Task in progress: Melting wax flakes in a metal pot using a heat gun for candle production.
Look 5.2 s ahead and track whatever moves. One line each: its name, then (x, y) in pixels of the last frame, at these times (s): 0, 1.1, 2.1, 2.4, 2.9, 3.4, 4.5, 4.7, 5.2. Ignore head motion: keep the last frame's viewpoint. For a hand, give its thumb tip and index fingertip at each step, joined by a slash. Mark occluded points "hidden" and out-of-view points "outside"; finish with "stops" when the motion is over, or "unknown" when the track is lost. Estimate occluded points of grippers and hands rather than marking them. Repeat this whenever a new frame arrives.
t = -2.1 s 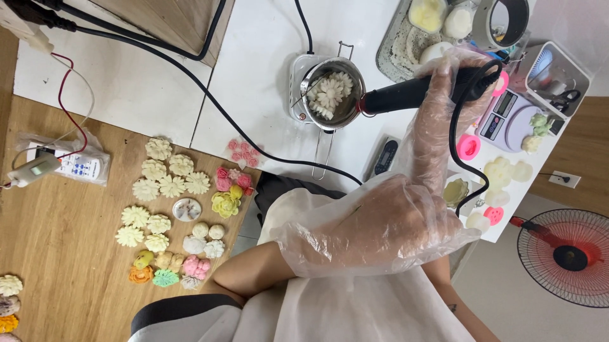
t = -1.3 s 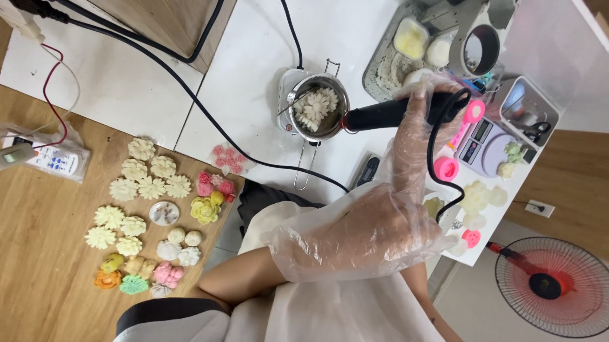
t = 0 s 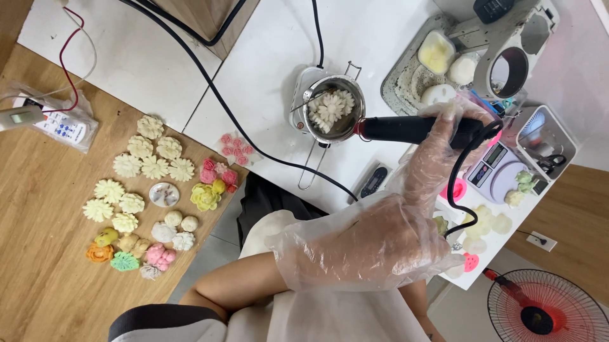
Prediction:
left hand: (442, 264)/(422, 256) (439, 263)/(432, 258) (415, 275)/(430, 255) (433, 266)/(432, 256) (453, 259)/(424, 247) (449, 253)/(430, 245) (420, 262)/(455, 250) (403, 271)/(433, 238) (400, 269)/(431, 239)
right hand: (449, 111)/(463, 110) (447, 111)/(469, 109) (442, 111)/(463, 109) (440, 111)/(463, 109) (440, 108)/(463, 104) (438, 108)/(459, 104) (434, 108)/(460, 103) (433, 110)/(458, 105) (431, 108)/(452, 104)

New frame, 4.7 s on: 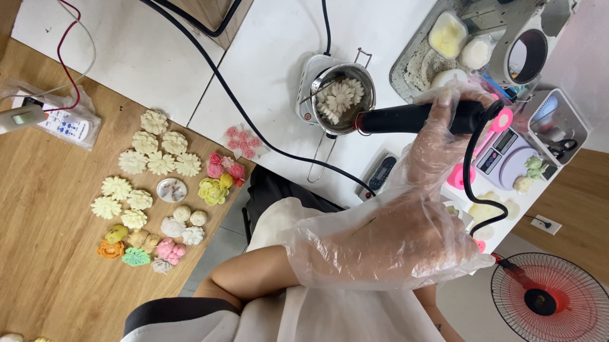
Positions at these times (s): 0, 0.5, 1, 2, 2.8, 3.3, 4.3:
black corded heat gun: (421, 119) (417, 118) (423, 116) (437, 111) (435, 113) (440, 110) (440, 100)
left hand: (412, 264)/(443, 230) (410, 262)/(441, 231) (455, 248)/(451, 245) (423, 252)/(436, 239) (405, 267)/(428, 244) (455, 262)/(447, 255) (443, 251)/(426, 239)
right hand: (443, 97)/(469, 92) (441, 95)/(462, 90) (450, 95)/(476, 92) (466, 100)/(494, 97) (466, 100)/(483, 101) (456, 92)/(478, 94) (455, 85)/(480, 91)

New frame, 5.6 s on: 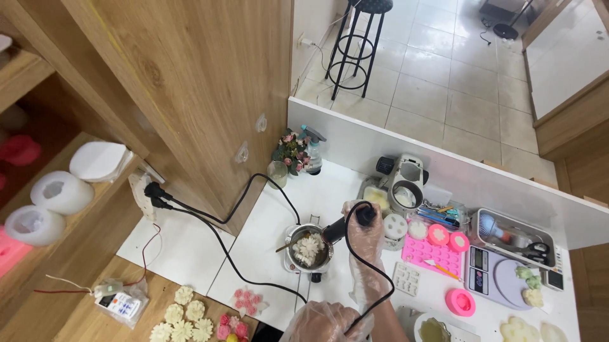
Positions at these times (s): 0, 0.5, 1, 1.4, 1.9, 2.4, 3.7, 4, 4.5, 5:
black corded heat gun: (346, 224) (345, 218) (342, 232) (343, 226) (344, 220) (329, 212) (320, 203) stops
right hand: (348, 208)/(354, 206) (349, 204)/(355, 201) (348, 215)/(355, 214) (348, 209)/(357, 211) (349, 204)/(358, 207) (334, 195)/(343, 196) (320, 179)/(326, 180) (318, 178)/(324, 179) (317, 178)/(321, 181) (315, 181)/(319, 184)

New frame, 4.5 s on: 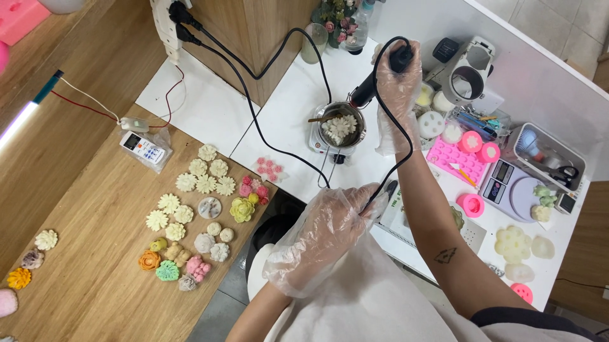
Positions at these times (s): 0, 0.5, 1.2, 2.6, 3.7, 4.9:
left hand: (371, 211)/(374, 184) (368, 209)/(370, 184) (371, 206)/(374, 183) (368, 206)/(377, 187) (380, 205)/(381, 185) (325, 144)/(289, 134)
right hand: (387, 45)/(392, 50) (385, 47)/(391, 52) (389, 47)/(391, 57) (365, 63)/(373, 63) (376, 51)/(386, 54) (394, 61)/(404, 64)

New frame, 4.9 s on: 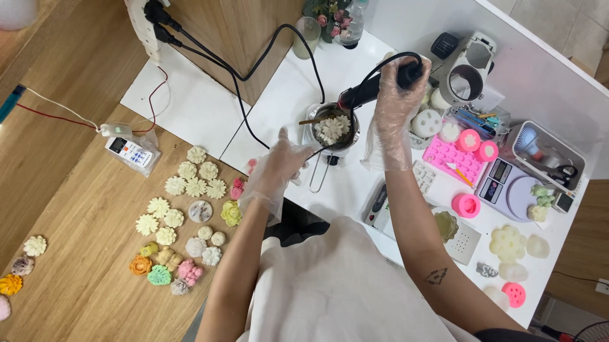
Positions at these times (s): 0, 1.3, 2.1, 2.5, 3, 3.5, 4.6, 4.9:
black corded heat gun: (378, 86) (394, 91) (378, 87) (373, 87) (371, 89) (370, 88) (360, 89) (361, 88)
thin brown stirring stick: (312, 121) (330, 143) (332, 149) stops
left hand: (316, 147)/(279, 135) (331, 144)/(332, 158) (348, 171)/(343, 184) (355, 184)/(345, 192) (360, 192)/(348, 196) (357, 193)/(347, 196) (349, 199)/(342, 199) (347, 201)/(342, 195)
right hand: (388, 61)/(399, 64) (412, 66)/(421, 67) (391, 60)/(400, 63) (386, 61)/(396, 64) (378, 62)/(389, 67) (371, 63)/(382, 65) stops

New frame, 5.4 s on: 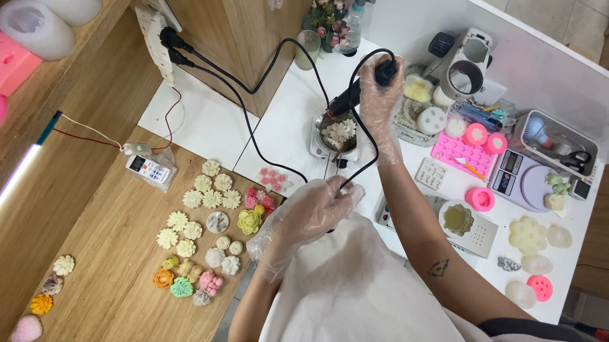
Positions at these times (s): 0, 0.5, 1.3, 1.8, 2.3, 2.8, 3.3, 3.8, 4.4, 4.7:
black corded heat gun: (360, 91) (358, 91) (364, 97) (369, 100) (371, 102) (370, 104) (368, 106) (367, 106) (359, 97) (330, 86)
left hand: (358, 195)/(349, 199) (357, 196)/(351, 196) (361, 182)/(347, 197) (355, 168)/(348, 182) (360, 168)/(353, 176) (358, 168)/(352, 176) (359, 166)/(350, 177) (355, 166)/(345, 177) (352, 173)/(344, 181) (352, 184)/(346, 189)
right hand: (366, 64)/(376, 63) (365, 63)/(375, 65) (378, 74)/(387, 73) (387, 80)/(399, 77) (392, 84)/(403, 84) (390, 89)/(400, 90) (389, 91)/(399, 93) (386, 88)/(396, 90) (368, 70)/(377, 70) (309, 69)/(320, 61)

